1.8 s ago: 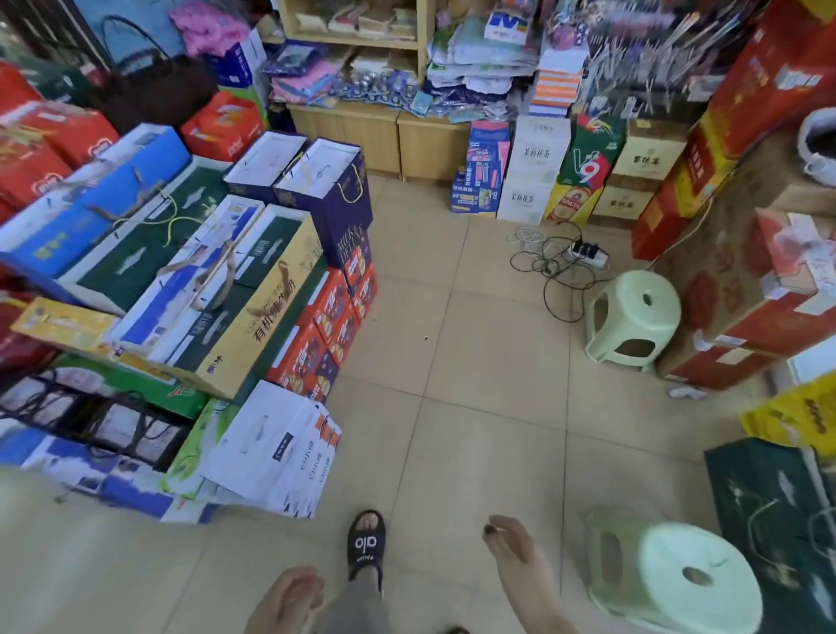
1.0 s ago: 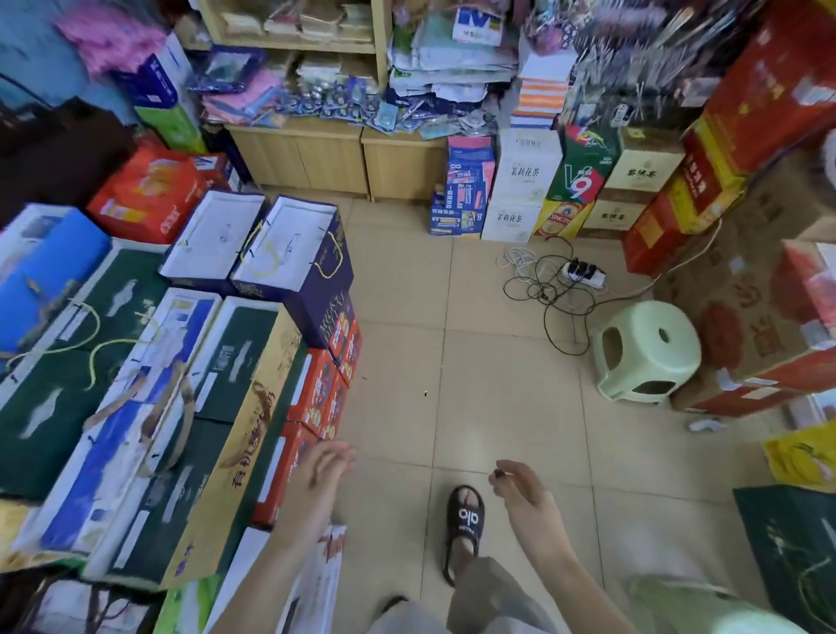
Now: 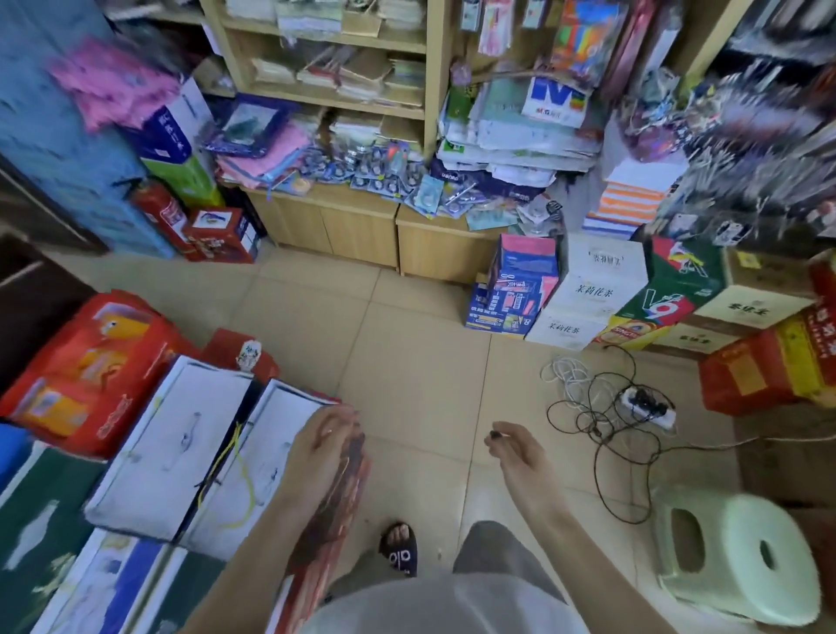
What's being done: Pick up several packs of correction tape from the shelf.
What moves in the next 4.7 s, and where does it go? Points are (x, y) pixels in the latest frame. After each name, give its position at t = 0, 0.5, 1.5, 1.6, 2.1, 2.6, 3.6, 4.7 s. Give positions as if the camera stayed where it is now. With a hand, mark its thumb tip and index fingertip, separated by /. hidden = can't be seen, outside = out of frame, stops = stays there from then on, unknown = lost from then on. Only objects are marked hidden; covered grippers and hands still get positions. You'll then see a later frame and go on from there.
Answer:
bunch of holographic correction tape packs: hidden hidden (339, 157) (339, 157) (339, 157) (335, 154) (336, 156) (381, 167)
holographic correction tape pack: hidden hidden (357, 146) (357, 146) (357, 146) (352, 145) (352, 155) (401, 156)
left hand: (352, 425)/(359, 422) (372, 281)/(377, 280) (310, 120)/(313, 115) (309, 120)/(312, 117) (311, 115)/(309, 117) (337, 146)/(326, 153) (343, 144)/(338, 152) (375, 151)/(372, 155)
right hand: (492, 440)/(486, 429) (462, 241)/(457, 238) (378, 107)/(374, 109) (367, 96)/(365, 103) (347, 110)/(350, 117) (351, 142)/(360, 146) (337, 146)/(348, 167) (391, 154)/(399, 160)

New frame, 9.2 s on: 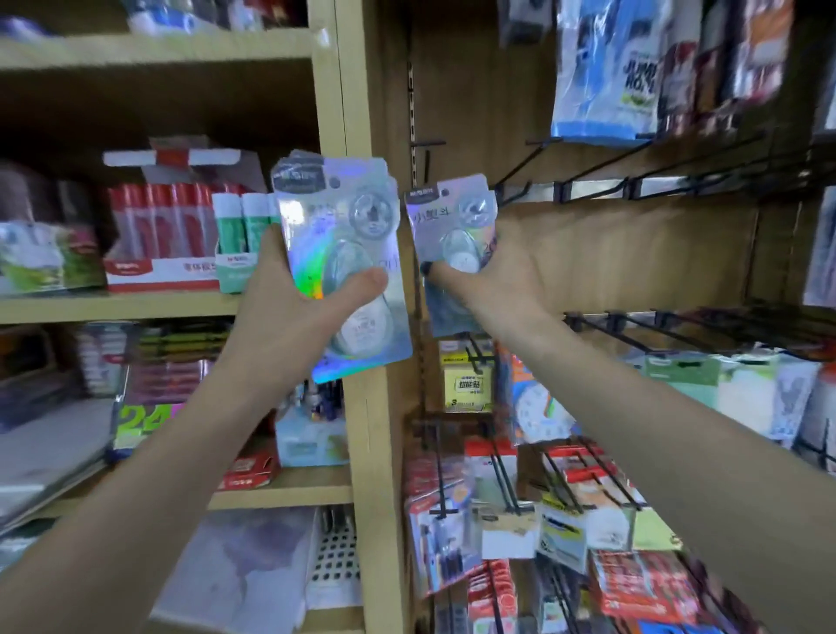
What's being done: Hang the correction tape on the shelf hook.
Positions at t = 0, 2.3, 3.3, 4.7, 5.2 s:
bunch of holographic correction tape packs: (342, 265) (406, 292) (363, 318) (447, 308) (451, 274)
holographic correction tape pack: (455, 255) hidden (406, 242) hidden hidden
left hand: (382, 273)/(334, 219) (394, 227)/(409, 240) (376, 288)/(357, 288) (467, 288)/(418, 283) (458, 238)/(432, 250)
right hand: (426, 265)/(465, 240) (434, 295)/(435, 290) (485, 259)/(485, 276) (444, 251)/(431, 271) (463, 249)/(445, 275)

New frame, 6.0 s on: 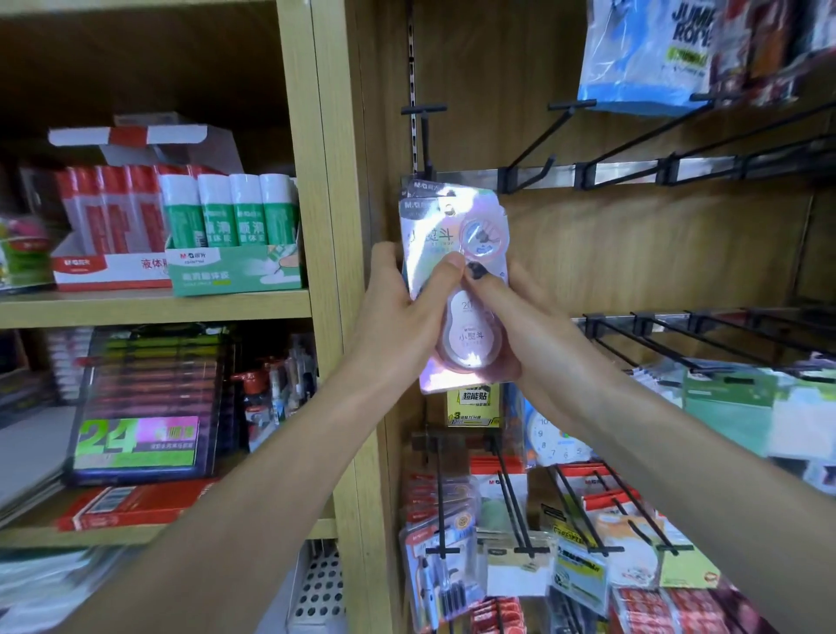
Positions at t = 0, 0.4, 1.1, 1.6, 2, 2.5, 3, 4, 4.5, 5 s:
bunch of holographic correction tape packs: (461, 290) (454, 279) (454, 270) (440, 266) (456, 282) (460, 287) (444, 261) (437, 252) (461, 257) (439, 226)
left hand: (451, 258)/(430, 260) (442, 259)/(419, 250) (438, 234)/(420, 239) (436, 233)/(421, 256) (447, 250)/(426, 262) (449, 267)/(424, 236) (434, 243)/(418, 204) (438, 244)/(426, 257) (451, 271)/(433, 262) (428, 240)/(418, 219)
right hand: (463, 266)/(452, 256) (460, 261)/(451, 225) (450, 246)/(443, 235) (430, 247)/(429, 252) (451, 262)/(444, 263) (465, 277)/(452, 250) (450, 251)/(440, 221) (433, 245)/(438, 242) (463, 248)/(461, 224) (440, 211)/(442, 192)

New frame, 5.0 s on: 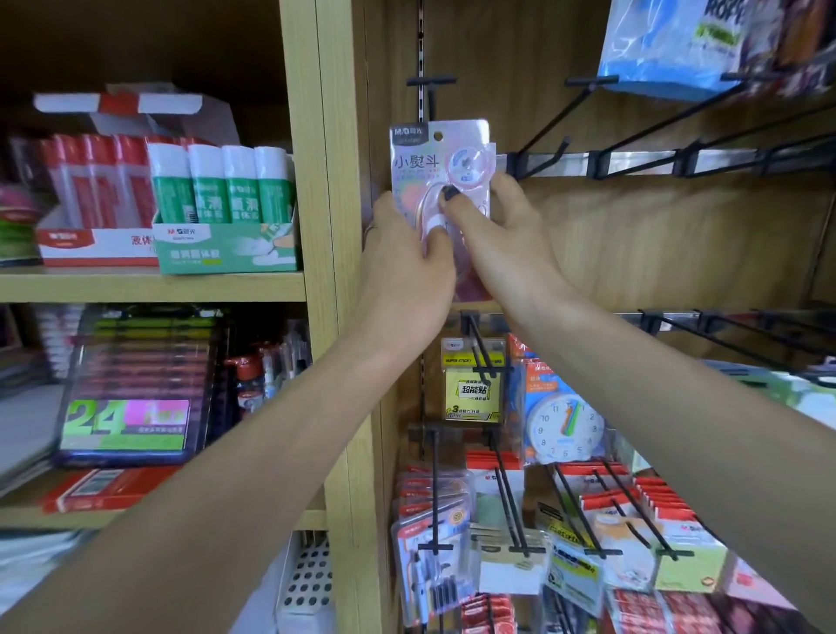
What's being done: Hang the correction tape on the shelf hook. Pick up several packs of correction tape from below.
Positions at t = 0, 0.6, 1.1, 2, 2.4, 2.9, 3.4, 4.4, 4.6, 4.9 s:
bunch of holographic correction tape packs: (444, 209) (439, 209) (443, 206) (444, 212) (445, 211) (441, 223) (441, 222) (401, 261) hidden hidden
left hand: (432, 224)/(421, 201) (427, 230)/(412, 175) (432, 227)/(410, 177) (437, 225)/(418, 184) (438, 206)/(410, 178) (446, 232)/(419, 206) (450, 258)/(424, 228) (298, 490)/(316, 462) outside outside
right hand: (445, 193)/(448, 173) (447, 201)/(448, 186) (452, 200)/(454, 186) (444, 199)/(449, 201) (447, 190)/(449, 195) (443, 213)/(441, 212) (436, 217)/(447, 234) (331, 448)/(330, 423) outside/(208, 625) outside

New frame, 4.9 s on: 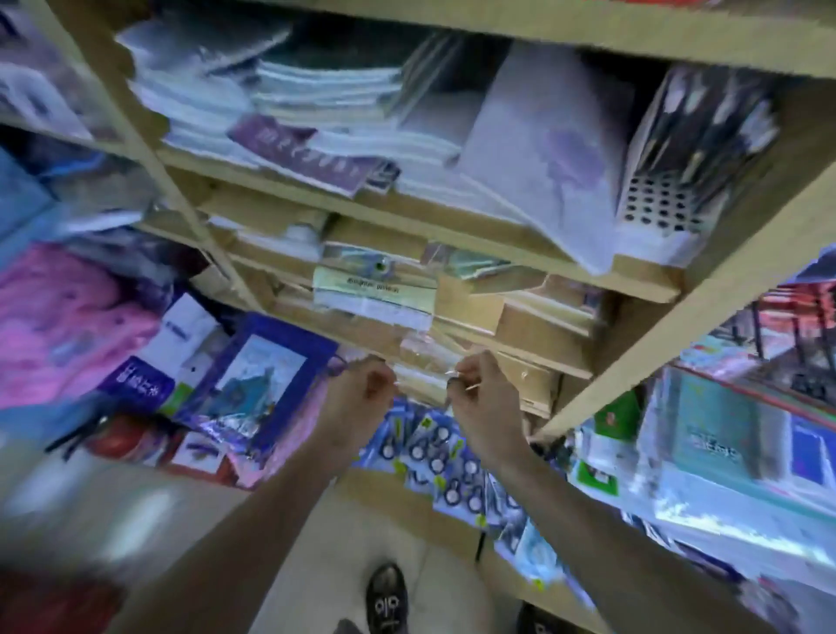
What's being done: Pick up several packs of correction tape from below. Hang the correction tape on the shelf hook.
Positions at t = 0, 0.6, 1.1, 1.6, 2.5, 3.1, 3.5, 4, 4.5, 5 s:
bunch of blue correction tape value packs: (385, 438) (347, 429) (356, 434) (366, 438) (372, 436) (365, 432) (408, 418) outside hidden hidden
blue correction tape value pack: (431, 447) (421, 441) (436, 444) (437, 449) (409, 444) (406, 444) (471, 434) outside hidden hidden
left hand: (385, 387)/(392, 392) (354, 457)/(338, 468) (356, 436)/(354, 456) (365, 451)/(350, 449) (387, 446)/(378, 434) (380, 444)/(376, 434) (423, 430)/(416, 416) outside/(786, 305) unknown
right hand: (456, 379)/(458, 372) (405, 468)/(431, 459) (422, 445)/(461, 464) (425, 454)/(453, 465) (411, 451)/(416, 447) (413, 458)/(414, 445) (476, 454)/(482, 434) outside unknown

